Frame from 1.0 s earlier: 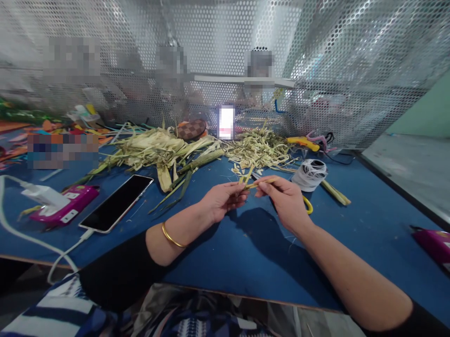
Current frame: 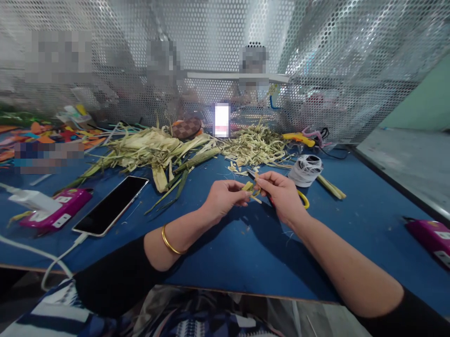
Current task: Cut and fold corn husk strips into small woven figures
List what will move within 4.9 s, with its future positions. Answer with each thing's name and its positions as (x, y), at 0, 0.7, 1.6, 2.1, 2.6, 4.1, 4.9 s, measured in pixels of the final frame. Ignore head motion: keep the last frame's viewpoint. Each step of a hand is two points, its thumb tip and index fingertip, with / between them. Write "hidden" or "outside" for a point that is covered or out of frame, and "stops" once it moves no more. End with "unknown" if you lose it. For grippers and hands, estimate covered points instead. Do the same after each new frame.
small woven corn husk figure: (251, 189) (249, 189) (254, 203) (257, 205) (258, 207) (240, 189) (242, 188)
left hand: (251, 194)/(251, 193) (248, 193)/(249, 191) (253, 209)/(253, 212) (263, 215)/(254, 220) (265, 217)/(261, 224) (254, 192)/(249, 199) (249, 183)/(245, 193)
right hand: (255, 180)/(257, 183) (253, 191)/(254, 195) (250, 192)/(254, 197) (251, 185)/(254, 191) (253, 185)/(256, 191) (239, 204)/(237, 204) (241, 213)/(234, 209)

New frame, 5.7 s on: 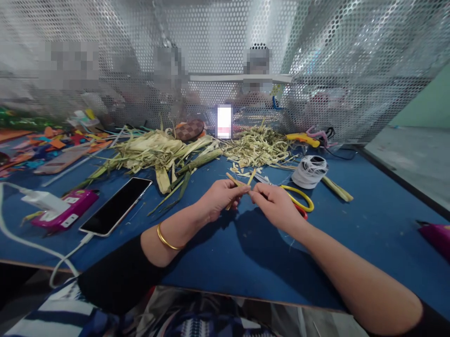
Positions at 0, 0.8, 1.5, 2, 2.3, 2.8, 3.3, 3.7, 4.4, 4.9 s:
small woven corn husk figure: (247, 188) (245, 191) (248, 196) (252, 202) (249, 195) (243, 192) (245, 193) stops
left hand: (255, 187)/(248, 194) (250, 181)/(247, 194) (260, 203)/(258, 209) (260, 207)/(258, 218) (258, 193)/(259, 206) (252, 181)/(248, 190) (246, 182)/(247, 188) (244, 183)/(246, 188) (245, 177)/(248, 187) (261, 198)/(248, 205)
right hand: (250, 193)/(258, 204) (252, 184)/(255, 192) (254, 184)/(258, 192) (252, 188)/(256, 197) (257, 179)/(257, 183) (261, 177)/(256, 186) (250, 206)/(242, 197) (252, 198)/(254, 216) (252, 204)/(253, 216) (253, 211)/(249, 216)

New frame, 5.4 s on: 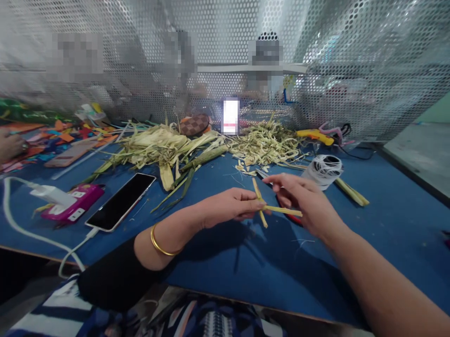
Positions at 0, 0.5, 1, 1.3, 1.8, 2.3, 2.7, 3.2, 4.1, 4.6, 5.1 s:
small woven corn husk figure: (262, 206) (262, 219) (265, 223) (266, 221) (255, 200) (256, 194) (253, 180) (251, 185) (254, 195) stops
left hand: (274, 203)/(265, 219) (277, 212)/(264, 226) (276, 228)/(256, 236) (278, 225)/(265, 236) (267, 194)/(264, 207) (265, 189)/(266, 198) (259, 183)/(262, 180) (258, 183)/(260, 184) (267, 195)/(255, 199) (260, 180)/(259, 197) (261, 196)/(257, 195)
right hand: (278, 176)/(265, 184) (256, 193)/(263, 203) (260, 192)/(269, 202) (260, 188)/(265, 198) (266, 184)/(263, 190) (279, 173)/(277, 174) (243, 198)/(247, 212) (248, 204)/(254, 222) (255, 205)/(271, 220) (254, 202)/(261, 220) (252, 206)/(260, 222)

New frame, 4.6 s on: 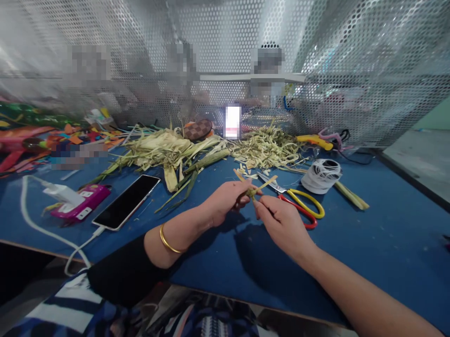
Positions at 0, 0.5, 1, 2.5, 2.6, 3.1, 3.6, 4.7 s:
small woven corn husk figure: (252, 192) (254, 193) (258, 213) (252, 189) (252, 189) (251, 189) (255, 189) (255, 189)
left hand: (262, 181)/(260, 197) (262, 196)/(258, 195) (275, 206)/(268, 219) (266, 193)/(255, 198) (264, 191)/(255, 197) (260, 191)/(250, 197) (257, 191)/(258, 188) (252, 181)/(264, 190)
right hand: (256, 203)/(263, 220) (254, 206)/(262, 222) (265, 192)/(266, 200) (258, 199)/(269, 210) (258, 199)/(268, 209) (255, 200)/(265, 210) (261, 194)/(266, 203) (257, 196)/(256, 199)

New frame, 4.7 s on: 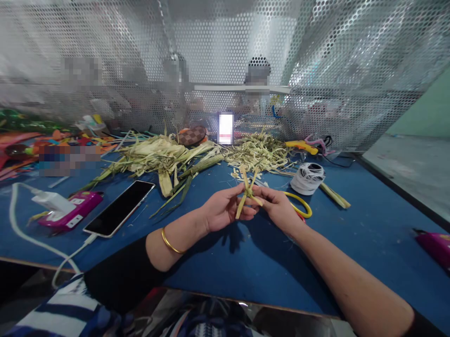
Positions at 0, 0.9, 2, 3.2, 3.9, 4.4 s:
left hand: (245, 185)/(256, 193) (257, 197)/(258, 202) (249, 186)/(256, 195) (260, 202)/(253, 200) (263, 204)/(253, 201) (261, 201)/(254, 205)
right hand: (250, 199)/(249, 202) (253, 192)/(252, 196) (249, 198)/(250, 206) (243, 203)/(242, 210) (242, 204)/(240, 209) (247, 200)/(248, 215)

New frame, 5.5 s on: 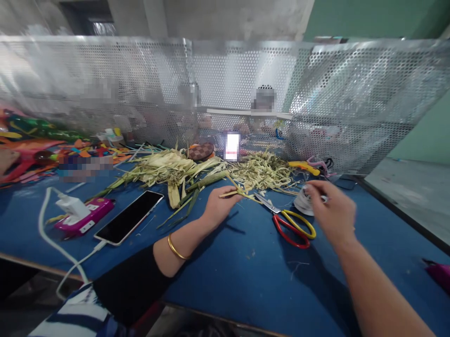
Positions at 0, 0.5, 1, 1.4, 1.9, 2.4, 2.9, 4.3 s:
small woven corn husk figure: (239, 192) (228, 185) (229, 195) stops
long pale corn husk piece: hidden hidden (368, 174) (239, 192) (232, 197) (235, 199) (236, 208) (243, 205)
left hand: (243, 195)/(243, 196) (226, 190)/(228, 186) (229, 183)/(223, 165) (248, 196)/(250, 196) (241, 196)/(241, 201) (249, 199)/(248, 200) (253, 205)/(249, 206) (249, 206)/(254, 209)

